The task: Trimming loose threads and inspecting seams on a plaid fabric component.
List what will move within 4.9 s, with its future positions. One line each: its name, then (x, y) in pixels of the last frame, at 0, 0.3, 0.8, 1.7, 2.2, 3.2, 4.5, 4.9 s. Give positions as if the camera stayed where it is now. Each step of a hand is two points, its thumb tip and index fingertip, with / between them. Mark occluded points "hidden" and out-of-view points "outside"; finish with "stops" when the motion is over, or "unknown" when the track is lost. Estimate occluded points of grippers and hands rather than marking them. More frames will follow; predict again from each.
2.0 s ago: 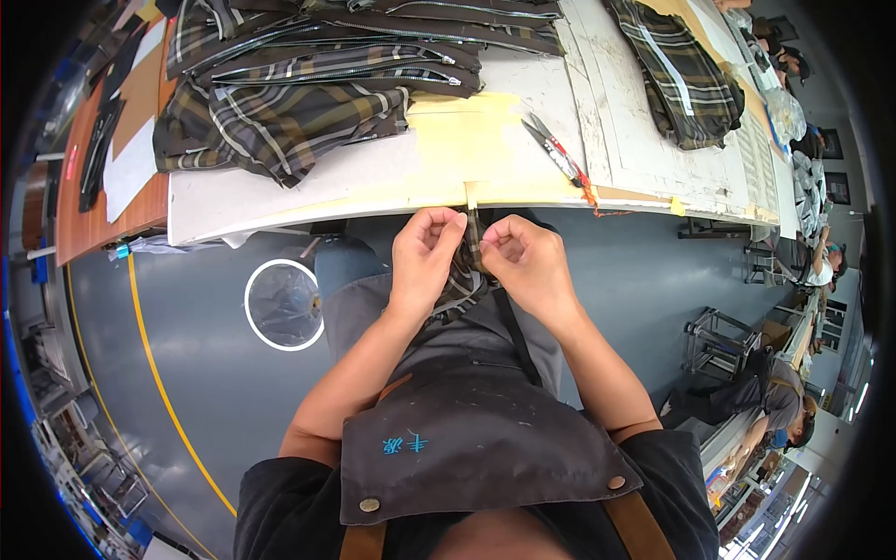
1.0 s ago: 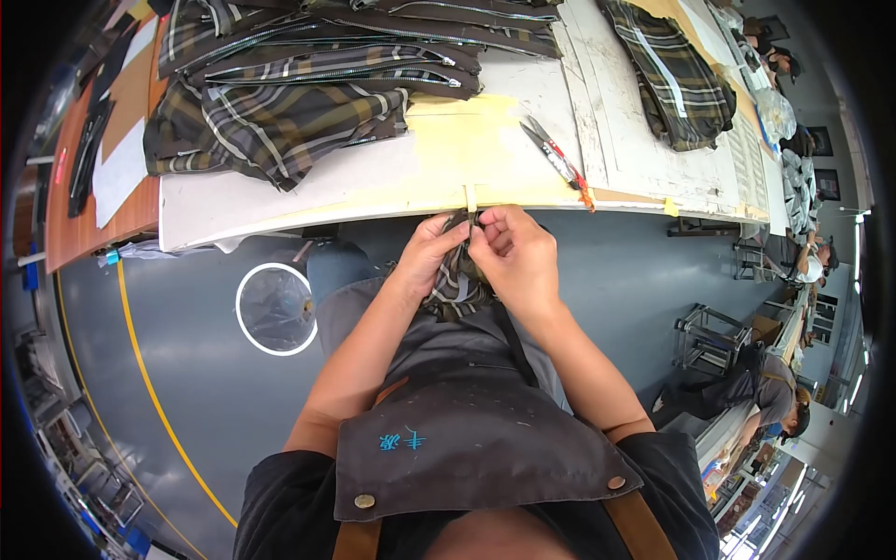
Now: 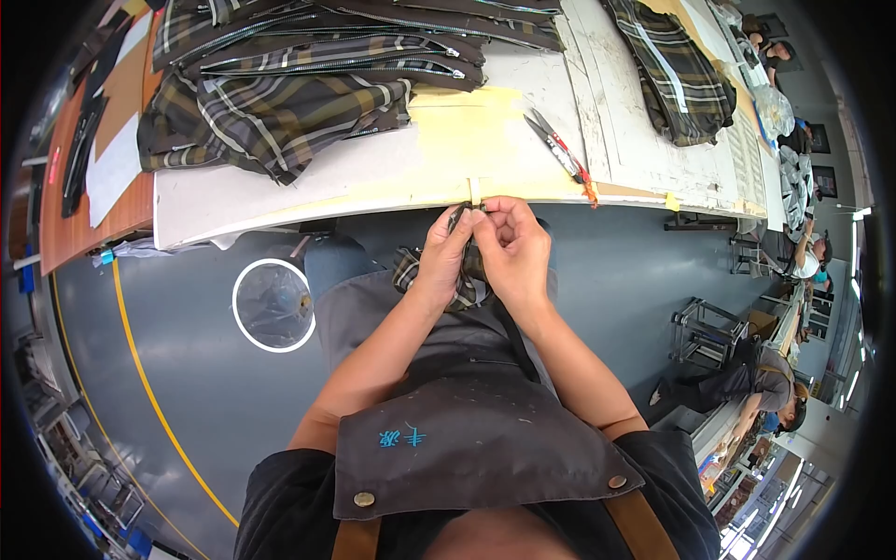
plaid fabric piece with zipper: (466, 280) (472, 273) (472, 272) (472, 280) (478, 316) (536, 353) (538, 356) (544, 350)
left hand: (468, 211)/(481, 201) (467, 209)/(480, 199) (467, 209)/(480, 199) (458, 200)/(474, 201) (446, 307)/(422, 309) (502, 377)/(522, 324) (473, 327)/(524, 311) (479, 320)/(530, 313)
right hand: (481, 213)/(486, 214) (484, 203)/(486, 208) (478, 208)/(483, 205) (480, 208)/(477, 206) (510, 329)/(518, 322) (567, 345)/(579, 336) (561, 368)/(576, 352) (573, 363)/(591, 356)

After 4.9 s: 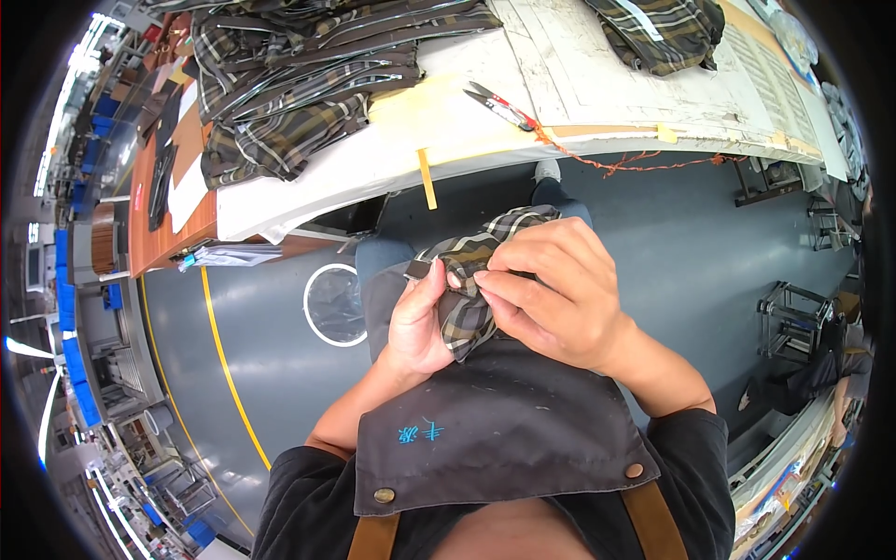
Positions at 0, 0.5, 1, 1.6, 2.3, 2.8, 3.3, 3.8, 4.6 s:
plaid fabric piece with zipper: (468, 280) (476, 265) (482, 251) (501, 267) (493, 273) (493, 277) (494, 287) (509, 270) (494, 236)
left hand: (411, 258)/(461, 250) (435, 268)/(462, 267) (445, 251)/(486, 227) (471, 235)/(471, 208) (465, 229)/(470, 217) (473, 242)/(481, 239) (469, 261)/(477, 258) (502, 286)/(496, 266) (421, 241)/(403, 224)
right hand: (501, 294)/(498, 275) (506, 280)/(510, 269) (477, 304)/(500, 237) (514, 244)/(518, 207) (523, 239)/(509, 232) (526, 235)/(515, 236) (528, 262)/(525, 256) (524, 257)/(549, 254) (557, 252)/(566, 204)

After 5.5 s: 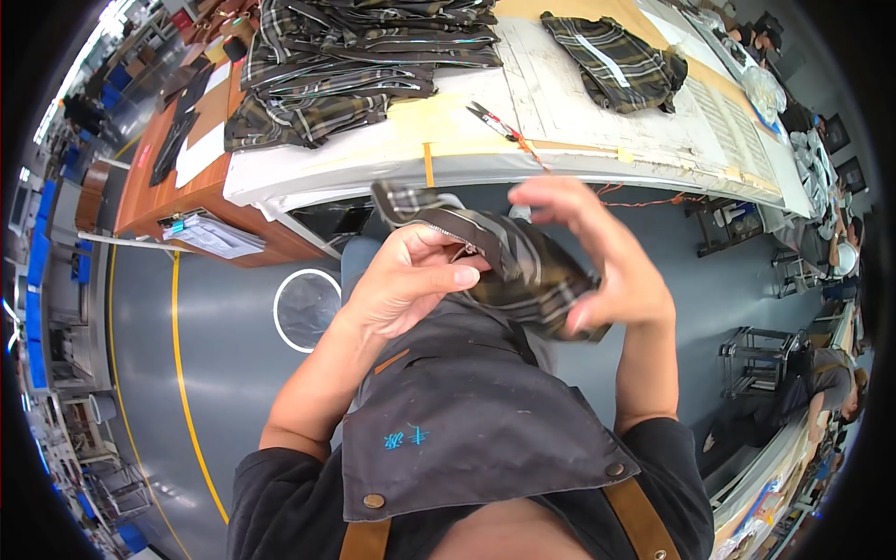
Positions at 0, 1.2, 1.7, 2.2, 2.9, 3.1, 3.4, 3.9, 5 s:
plaid fabric piece with zipper: (507, 263) (455, 257) (445, 246) (451, 255) (448, 249) (446, 245) (446, 245) (440, 238) (438, 242)
left hand: (472, 243)/(490, 230) (411, 225)/(449, 229) (410, 214)/(436, 216) (426, 224)/(453, 229) (424, 208)/(439, 213) (421, 204)/(434, 211) (426, 205)/(437, 209) (425, 194)/(434, 199) (421, 192)/(411, 188)
right hand: (553, 334)/(527, 198) (478, 232)/(467, 219) (456, 219)/(452, 204) (457, 204)/(461, 205) (459, 210)/(461, 214) (458, 208)/(457, 211) (457, 201)/(456, 204) (453, 191)/(454, 196) (449, 210)/(454, 217)

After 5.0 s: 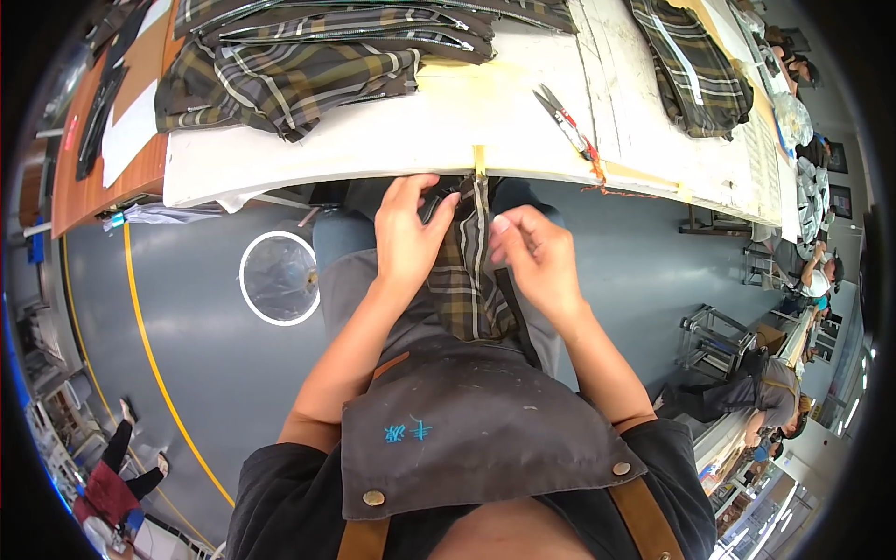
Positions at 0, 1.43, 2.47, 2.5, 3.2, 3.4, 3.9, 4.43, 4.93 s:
red-handled thread snips: (567, 123) (567, 123) (567, 123) (567, 123) (567, 123) (567, 123) (567, 123) (570, 123) (523, 246)
left hand: (450, 194)/(435, 183) (463, 213)/(464, 212) (465, 208)/(466, 206) (464, 208)/(466, 206) (464, 198)/(467, 196) (468, 200)/(467, 198) (465, 188)/(465, 190) (473, 185)/(473, 187) (472, 186)/(473, 189)
right hand: (491, 232)/(494, 239) (484, 212)/(481, 208) (483, 212)/(482, 206) (483, 211)/(483, 205) (487, 193)/(488, 189) (482, 196)/(485, 189) (484, 189)/(486, 189) (569, 139)/(581, 114) (530, 211)/(501, 248)

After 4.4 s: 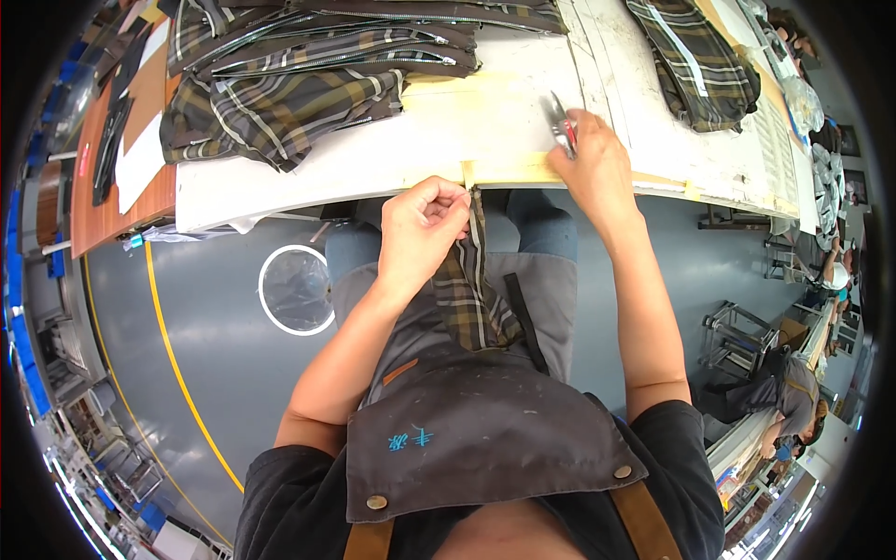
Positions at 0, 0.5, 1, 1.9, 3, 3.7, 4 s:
red-handled thread snips: (564, 129) (517, 260) (510, 241) (570, 135) (584, 99) stops
right hand: (565, 145)/(576, 118) (523, 224)/(497, 262) (506, 206)/(491, 241) (560, 112)/(546, 119) (486, 209)/(488, 202) (486, 212)/(490, 210) (482, 221)/(490, 211)

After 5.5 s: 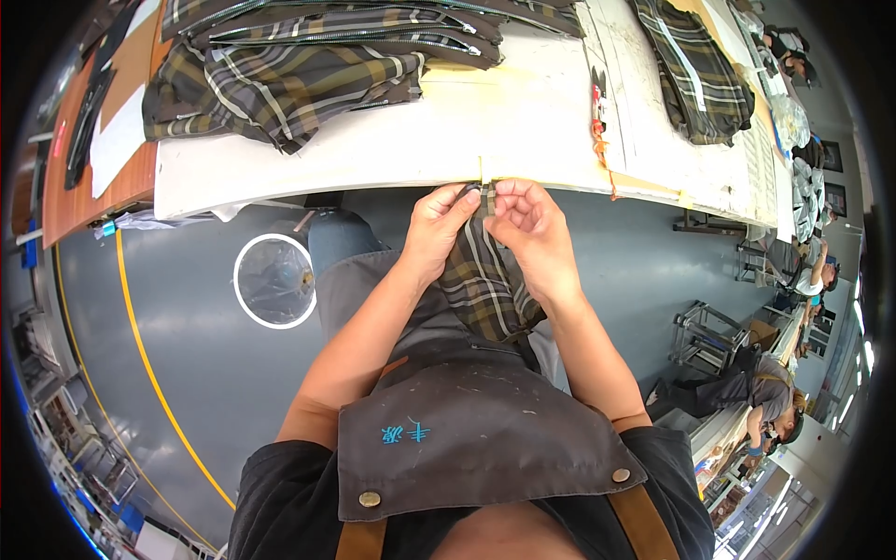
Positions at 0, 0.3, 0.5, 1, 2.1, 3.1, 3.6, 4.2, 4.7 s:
plaid fabric piece with zipper: (484, 273) (484, 273) (484, 273) (481, 274) (522, 375) (520, 375) (530, 388) (516, 375) (748, 125)
left hand: (475, 196)/(484, 187) (473, 195)/(483, 188) (475, 195)/(484, 188) (470, 195)/(474, 188) (464, 358)/(503, 354) (421, 302)/(488, 316) (474, 334)/(501, 341) (481, 358)/(514, 331) unknown
right hand: (486, 209)/(497, 192) (492, 187)/(495, 193) (499, 181)/(495, 194) (485, 211)/(490, 217) (548, 359)/(550, 345) (550, 375)/(551, 333) (542, 389)/(543, 344) (556, 360)/(560, 335) unknown

